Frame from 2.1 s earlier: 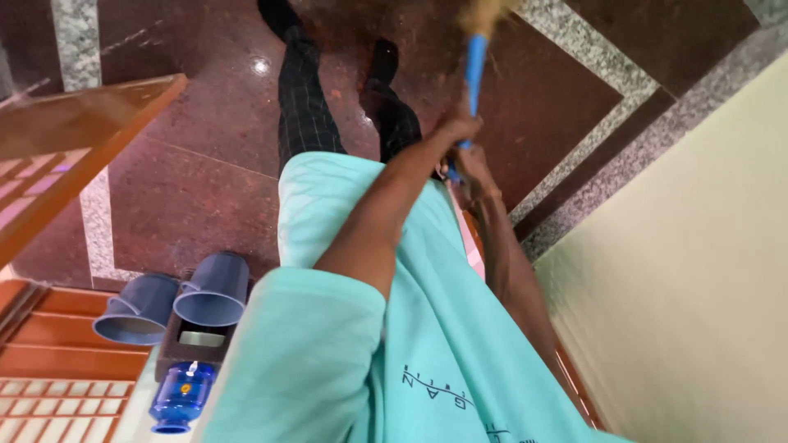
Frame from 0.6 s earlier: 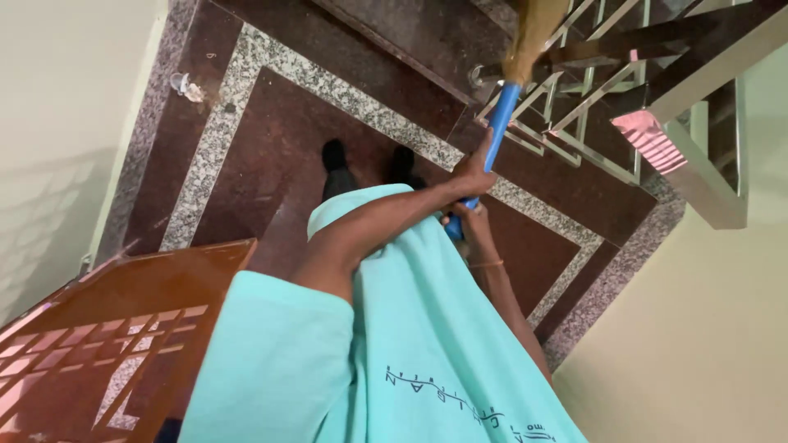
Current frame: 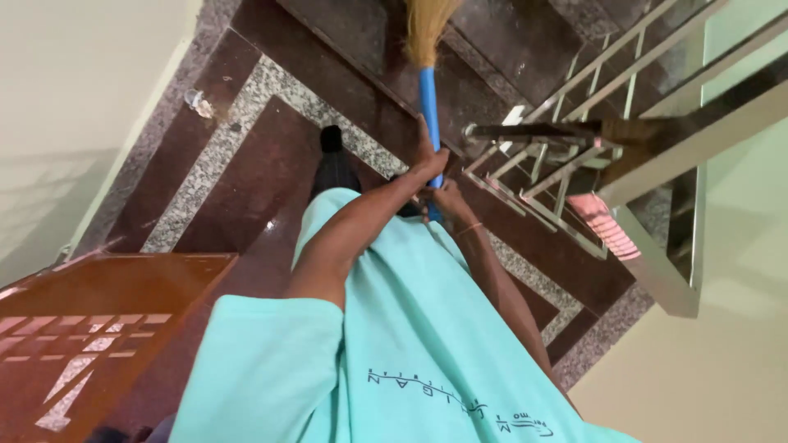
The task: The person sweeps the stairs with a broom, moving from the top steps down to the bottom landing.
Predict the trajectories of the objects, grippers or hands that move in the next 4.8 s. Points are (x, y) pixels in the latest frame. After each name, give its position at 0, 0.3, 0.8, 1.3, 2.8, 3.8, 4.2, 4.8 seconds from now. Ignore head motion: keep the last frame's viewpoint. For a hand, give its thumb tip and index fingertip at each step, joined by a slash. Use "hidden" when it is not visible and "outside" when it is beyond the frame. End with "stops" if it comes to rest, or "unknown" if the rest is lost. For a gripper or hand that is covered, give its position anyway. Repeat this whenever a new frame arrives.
grass broom with blue handle: (426, 70) outside outside outside outside outside outside (362, 23)
left hand: (450, 150)/(419, 115) (436, 85)/(396, 45) (417, 83)/(367, 49) (477, 100)/(463, 25) outside (459, 39)/(413, 11) (448, 29)/(397, 11) (438, 84)/(387, 73)
right hand: (424, 189)/(425, 188) (415, 137)/(416, 137) (400, 133)/(401, 116) (441, 131)/(452, 121) (457, 52)/(458, 58) (449, 83)/(452, 80) (450, 78)/(454, 82) (434, 124)/(435, 112)

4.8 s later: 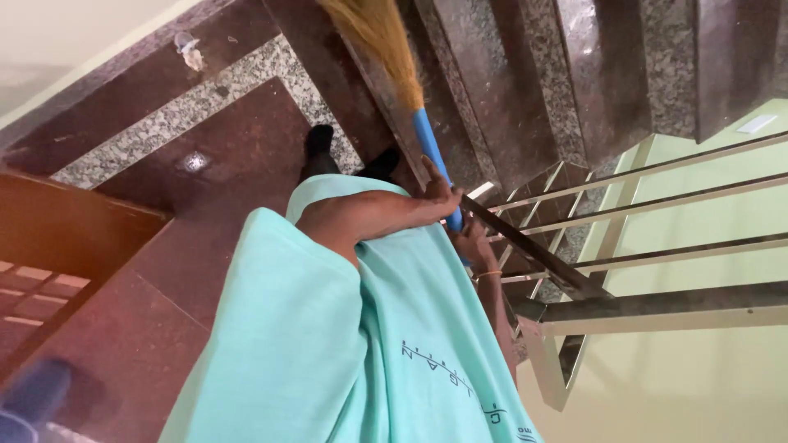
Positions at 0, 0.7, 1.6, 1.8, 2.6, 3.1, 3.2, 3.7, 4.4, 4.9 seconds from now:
grass broom with blue handle: (419, 112) (388, 93) (369, 123) (416, 112) (586, 143) (699, 165) (691, 136) (686, 9) (604, 42) (570, 30)
left hand: (458, 187)/(419, 155) (424, 163)/(386, 128) (414, 198)/(379, 168) (430, 207)/(406, 158) (534, 229)/(543, 179) (626, 206)/(651, 162) (629, 184)/(643, 139) (593, 114)/(599, 59) (544, 138)/(548, 86) (530, 137)/(516, 90)
right hand: (447, 228)/(449, 214) (400, 203)/(405, 200) (396, 235)/(401, 216) (408, 247)/(429, 227) (500, 254)/(506, 244) (591, 206)/(586, 205) (591, 190)/(586, 190) (563, 143)/(566, 134) (510, 165)/(521, 150) (510, 171)/(522, 156)

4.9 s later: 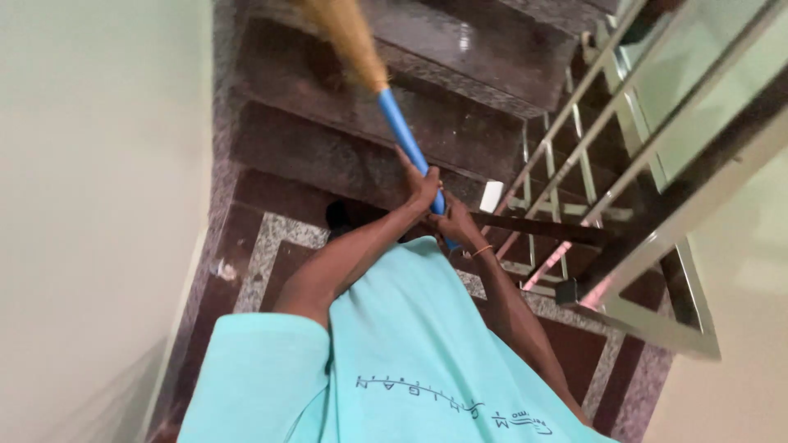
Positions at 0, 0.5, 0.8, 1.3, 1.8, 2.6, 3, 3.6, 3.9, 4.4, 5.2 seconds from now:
grass broom with blue handle: (384, 94) (365, 117) (358, 158) (355, 143) (352, 167) (495, 56) outside outside outside outside outside
left hand: (433, 170)/(396, 149) (431, 175)/(392, 163) (432, 190)/(386, 185) (427, 195)/(381, 183) (424, 211)/(377, 200) (485, 172)/(462, 119) (606, 105)/(590, 50) outside outside outside (446, 83)/(406, 60)
right hand: (427, 215)/(431, 193) (428, 223)/(427, 205) (436, 240)/(433, 224) (426, 242)/(425, 232) (420, 256)/(418, 237) (449, 219)/(455, 205) (552, 144)/(557, 138) (570, 40)/(570, 33) outside (465, 35)/(465, 26) (438, 136)/(443, 115)

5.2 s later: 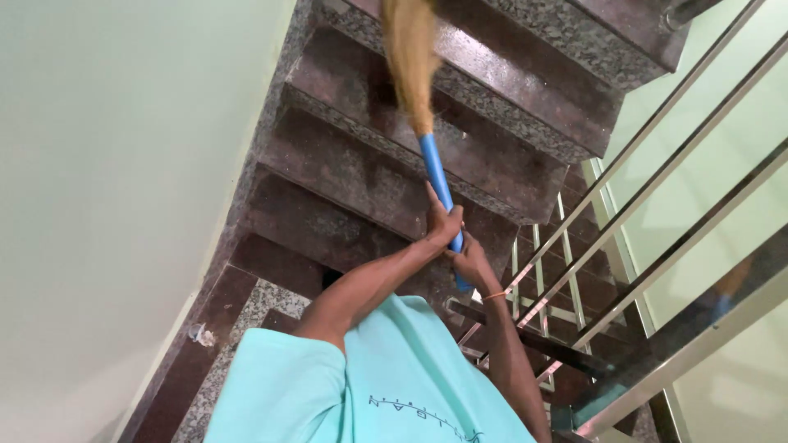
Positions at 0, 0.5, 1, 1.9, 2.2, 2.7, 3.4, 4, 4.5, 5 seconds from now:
grass broom with blue handle: (426, 137) (431, 152) (545, 219) (383, 196) (408, 230) (528, 269) (426, 247) (411, 145) (410, 210) (391, 212)
left hand: (460, 210)/(426, 184) (456, 224)/(424, 194) (526, 286)/(513, 242) (426, 234)/(392, 220) (444, 287)/(411, 264) (505, 335)/(499, 290) (457, 300)/(436, 288) (451, 191)/(408, 169) (445, 255)/(405, 228) (444, 248)/(413, 237)
right hand: (449, 255)/(455, 236) (438, 267)/(442, 253) (488, 329)/(497, 319) (436, 294)/(434, 279) (446, 348)/(455, 318) (479, 349)/(491, 343) (449, 334)/(450, 325) (430, 228)/(435, 225) (428, 301)/(436, 280) (446, 292)/(447, 271)

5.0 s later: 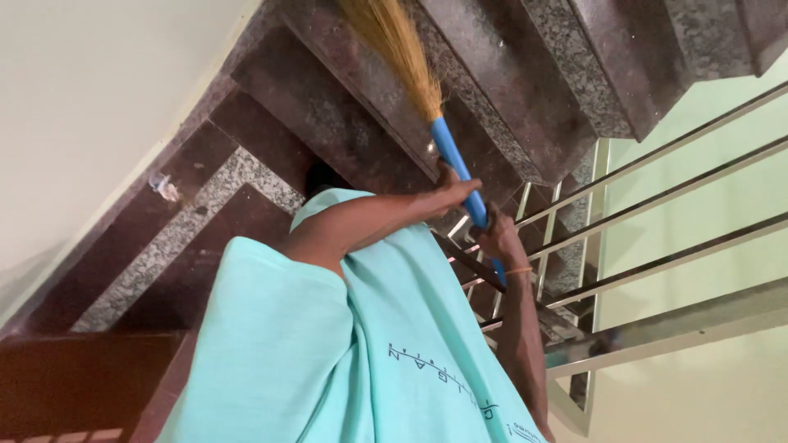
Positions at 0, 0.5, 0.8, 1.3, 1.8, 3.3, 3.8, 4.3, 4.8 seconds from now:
grass broom with blue handle: (437, 122) (399, 155) (393, 158) (374, 177) (377, 220) (395, 294) (336, 279) (387, 262) (344, 230)
left hand: (475, 182)/(444, 158) (448, 203)/(417, 188) (442, 200)/(428, 197) (423, 213)/(398, 208) (416, 246)/(382, 239) (393, 327)/(373, 294) (364, 309)/(328, 288) (394, 309)/(373, 279) (382, 273)/(349, 249)
right hand: (470, 227)/(476, 206) (446, 250)/(450, 229) (424, 243)/(433, 224) (406, 261)/(412, 244) (400, 286)/(402, 268) (377, 353)/(380, 349) (369, 358)/(374, 339) (378, 345)/(391, 331) (374, 315)/(385, 291)

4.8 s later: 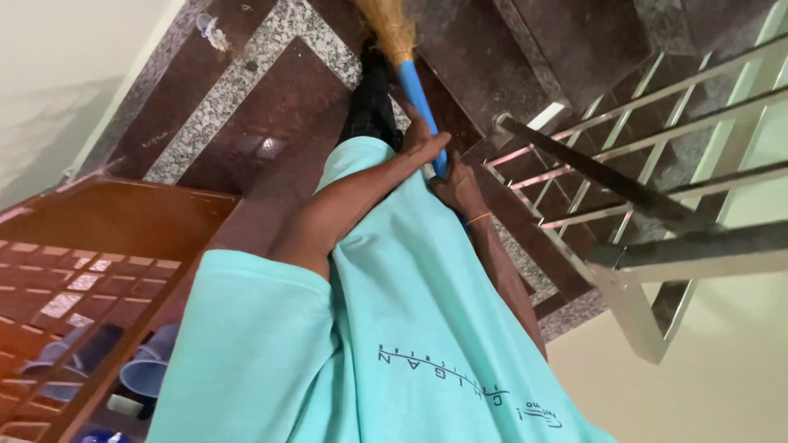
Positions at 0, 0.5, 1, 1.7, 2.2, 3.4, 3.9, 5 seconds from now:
grass broom with blue handle: (405, 65) (401, 9) (362, 56) (468, 22) outside outside outside outside
left hand: (445, 134)/(408, 101) (468, 66)/(427, 59) (436, 70)/(371, 75) (506, 108)/(457, 67) (522, 70)/(490, 40) (614, 57)/outside (612, 36)/outside (568, 83)/(567, 6)
right hand: (431, 175)/(447, 151) (457, 113)/(467, 93) (440, 119)/(445, 99) (497, 156)/(506, 137) (502, 121)/(511, 92) (545, 76)/(567, 67) (536, 76)/(561, 56) (529, 136)/(553, 106)

